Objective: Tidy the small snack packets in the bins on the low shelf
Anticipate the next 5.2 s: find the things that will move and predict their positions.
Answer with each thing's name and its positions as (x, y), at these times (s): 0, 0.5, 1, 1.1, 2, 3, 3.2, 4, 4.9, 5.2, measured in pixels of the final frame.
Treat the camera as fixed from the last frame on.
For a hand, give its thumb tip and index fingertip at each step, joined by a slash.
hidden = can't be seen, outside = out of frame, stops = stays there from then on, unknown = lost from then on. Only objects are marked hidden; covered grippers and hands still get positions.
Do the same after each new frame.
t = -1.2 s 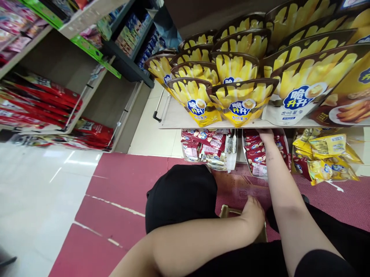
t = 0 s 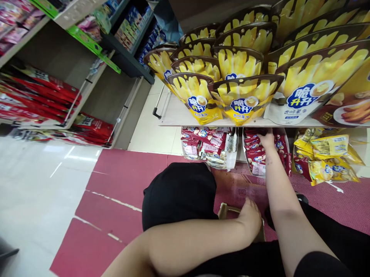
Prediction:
left hand: (256, 218)/(256, 208) (256, 219)/(257, 208) (257, 218)/(258, 207) (258, 218)/(258, 207) (259, 218)/(258, 207) (258, 219)/(258, 208) (259, 211)/(258, 202) unknown

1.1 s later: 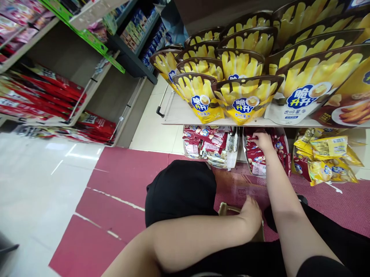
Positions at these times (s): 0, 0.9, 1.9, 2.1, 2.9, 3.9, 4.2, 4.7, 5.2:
right hand: (253, 141)/(252, 140) (258, 136)/(259, 131) (259, 143)/(257, 139) (256, 148)/(257, 145) (253, 157)/(254, 154) (258, 139)/(256, 130) (253, 134)/(249, 125) (257, 143)/(250, 130) (254, 139)/(248, 137)

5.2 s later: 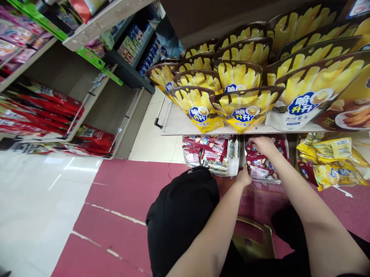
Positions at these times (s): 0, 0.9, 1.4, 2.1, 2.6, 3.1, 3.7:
small dark red snack packet: (260, 172) (260, 172) (259, 171) (262, 173) (264, 196) (267, 179) (271, 172)
right hand: (255, 145)/(249, 143) (257, 155)/(252, 152) (262, 170)/(259, 160) (271, 160)/(265, 156) (270, 175)/(268, 175) (279, 171)/(277, 174) (278, 174)/(278, 170)

